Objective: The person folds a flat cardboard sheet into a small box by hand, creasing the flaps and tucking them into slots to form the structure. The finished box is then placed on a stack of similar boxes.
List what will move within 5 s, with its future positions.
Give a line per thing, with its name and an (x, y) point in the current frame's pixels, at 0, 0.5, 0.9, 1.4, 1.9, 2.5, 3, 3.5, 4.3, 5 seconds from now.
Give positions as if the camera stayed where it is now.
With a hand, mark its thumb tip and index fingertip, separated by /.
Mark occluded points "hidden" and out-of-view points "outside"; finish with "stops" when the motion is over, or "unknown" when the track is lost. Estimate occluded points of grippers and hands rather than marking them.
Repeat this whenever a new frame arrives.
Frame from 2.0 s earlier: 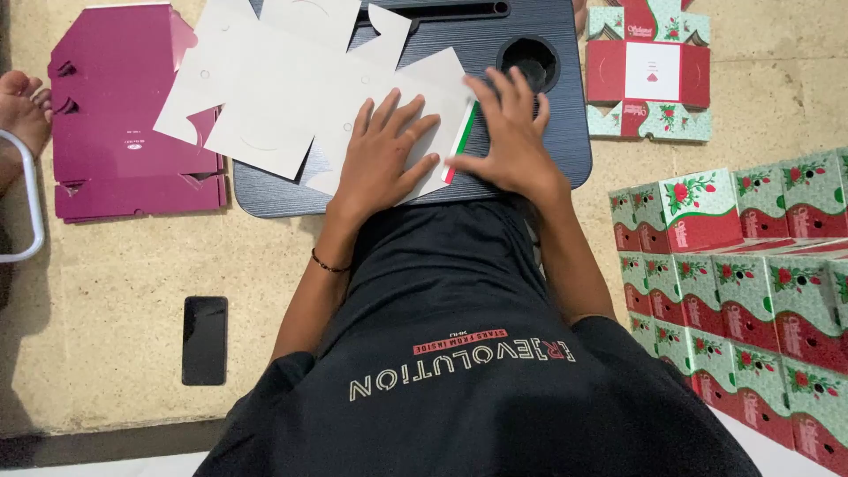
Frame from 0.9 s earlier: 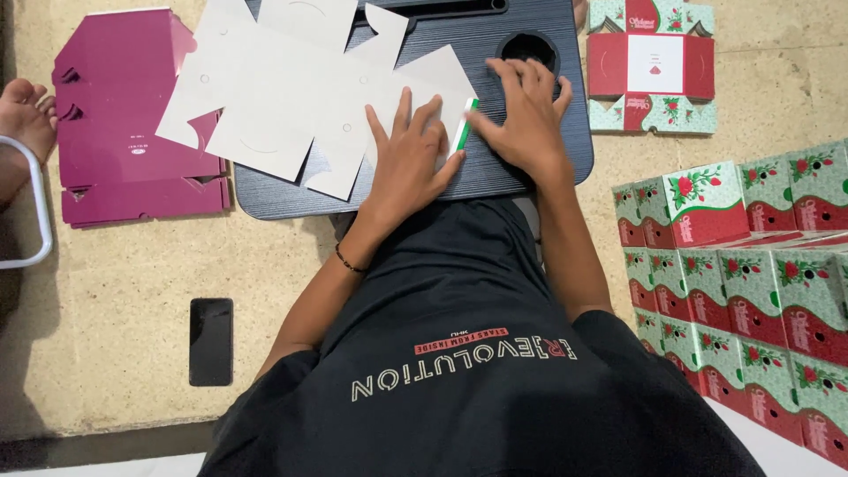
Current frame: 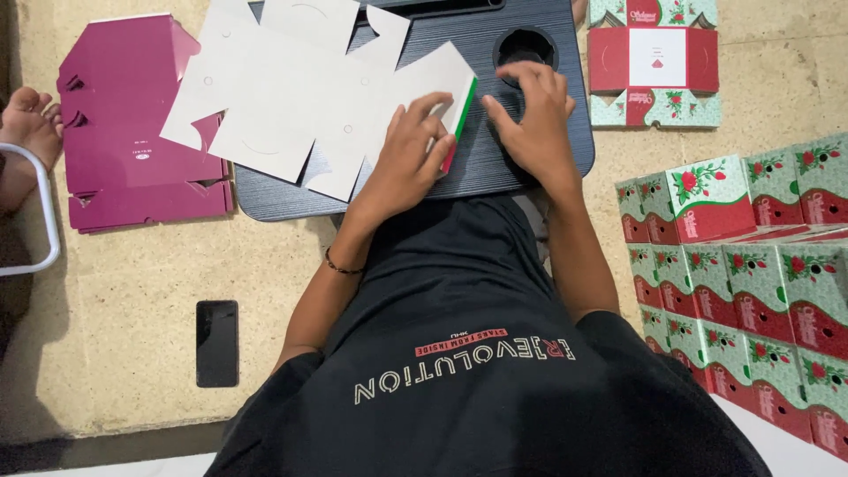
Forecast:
white cardboard box blank with red and green floral print: (321, 102) (345, 95) (372, 84) (380, 111) stops
left hand: (450, 134)/(447, 151) (453, 137)/(460, 107) (424, 122)/(436, 93) (384, 104)/(386, 104) (426, 125)/(410, 84) (430, 130)/(409, 84) (428, 128)/(404, 80) (430, 138)/(416, 87) stops
right hand: (486, 98)/(494, 77) (465, 115)/(460, 143) (480, 112)/(469, 131) (441, 158)/(466, 126) (462, 129)/(488, 69) (453, 141)/(473, 77) (419, 197)/(416, 130) (446, 160)/(457, 95) (425, 192)/(426, 108) (426, 186)/(427, 119)

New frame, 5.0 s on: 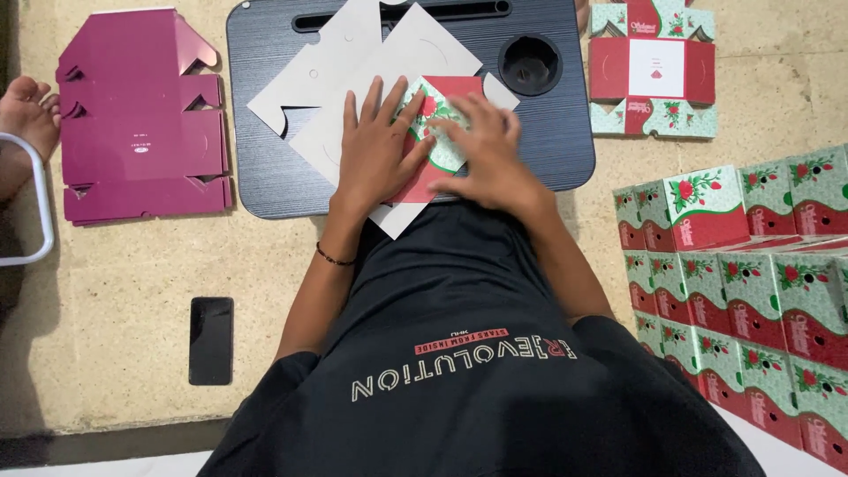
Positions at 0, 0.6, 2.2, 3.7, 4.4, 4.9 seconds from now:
white cardboard box blank with red and green floral print: (384, 114) (386, 115) (392, 76) (378, 85) (358, 96) (384, 115)
left hand: (430, 138)/(423, 91) (455, 186)/(425, 102) (400, 132)/(395, 113) (366, 119)/(366, 117) (283, 110)/(277, 99) (313, 109)/(306, 83)
right hand: (430, 188)/(433, 122) (475, 111)/(493, 79) unknown

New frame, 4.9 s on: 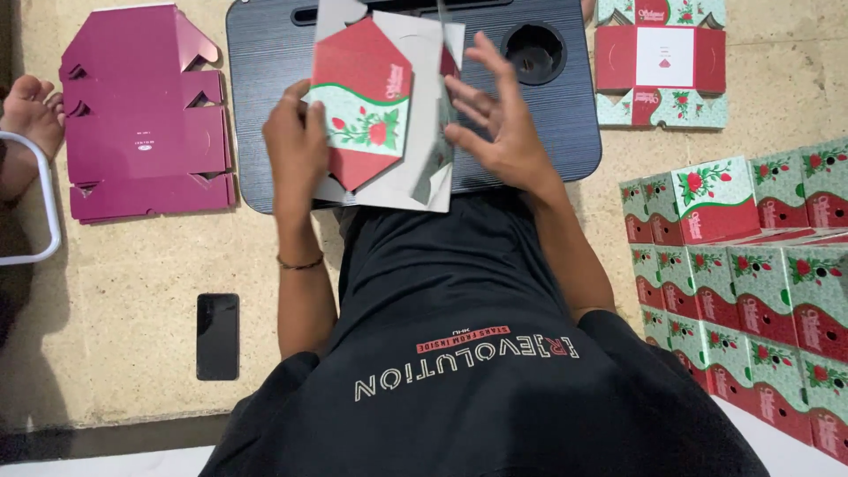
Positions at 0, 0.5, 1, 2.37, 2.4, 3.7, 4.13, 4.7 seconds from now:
white cardboard box blank with red and green floral print: (384, 109) (391, 110) (395, 111) (394, 111) (393, 111) (393, 112) (379, 99) (410, 82)
left hand: (313, 104)/(305, 78) (397, 126)/(407, 97) (412, 131)/(407, 102) (424, 146)/(422, 119) (424, 146)/(421, 118) (394, 136)/(391, 130) (285, 85)/(286, 74) (280, 108)/(270, 71)
right hand: (445, 130)/(461, 65) (444, 137)/(443, 108) (449, 130)/(455, 88) (460, 87)/(474, 49) (459, 86)/(474, 49) (454, 97)/(464, 56) (425, 204)/(446, 121) (558, 76)/(550, 50)

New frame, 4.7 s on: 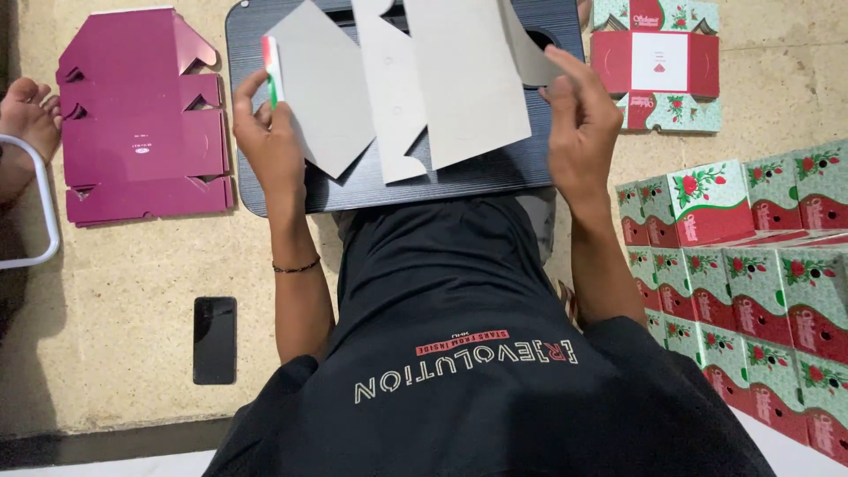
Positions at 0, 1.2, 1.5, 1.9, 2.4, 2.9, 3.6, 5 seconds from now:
white cardboard box blank with red and green floral print: (411, 86) (424, 116) (432, 113) stops
left hand: (281, 111)/(271, 75) (351, 89)/(350, 55) (404, 120)/(362, 56) (404, 122)/(380, 71) (380, 110)/(369, 71) (382, 113)/(373, 84) (410, 132)/(375, 84) (406, 130)/(375, 82)
right hand: (556, 81)/(548, 56) (437, 173)/(448, 164) (447, 170)/(467, 154) (480, 125)/(510, 123) (490, 129)/(521, 114) (490, 121)/(512, 115) (503, 102)/(522, 100) (493, 107)/(519, 107)

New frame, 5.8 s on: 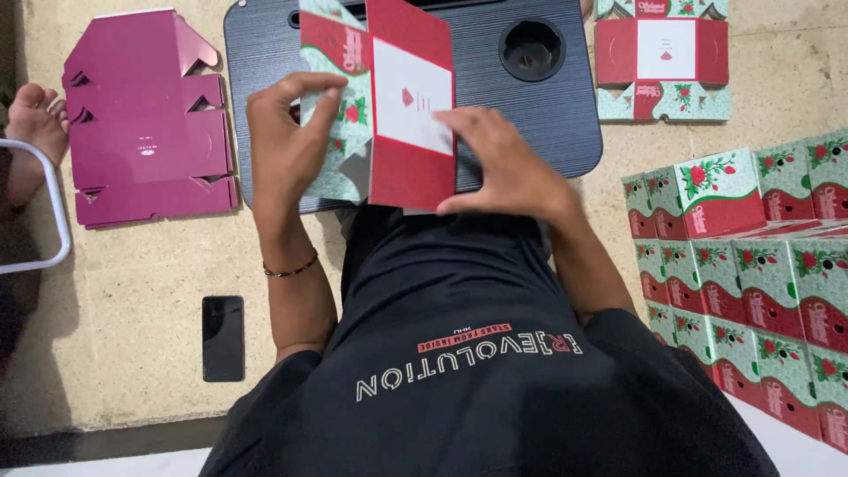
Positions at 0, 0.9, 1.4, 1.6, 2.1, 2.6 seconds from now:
white cardboard box blank with red and green floral print: (384, 103) (433, 81) (427, 66) (435, 64) (453, 72) (456, 69)
left hand: (336, 90)/(349, 82) (411, 144)/(403, 79) (414, 171)/(408, 170) (423, 161)/(408, 168) (414, 172)/(433, 152) (412, 158)/(431, 151)
right hand: (437, 211)/(437, 115) (524, 59)/(544, 36) (476, 138)/(485, 100) (467, 136)/(470, 94) (448, 134)/(470, 85) (437, 149)/(450, 97)

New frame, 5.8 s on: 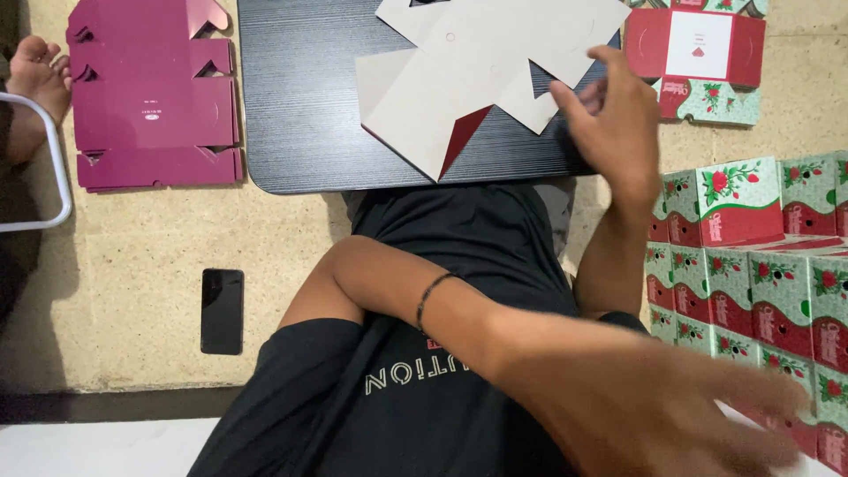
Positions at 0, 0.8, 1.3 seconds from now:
right hand: (550, 90)/(580, 56) (498, 110)/(488, 79) (467, 125)/(474, 113)

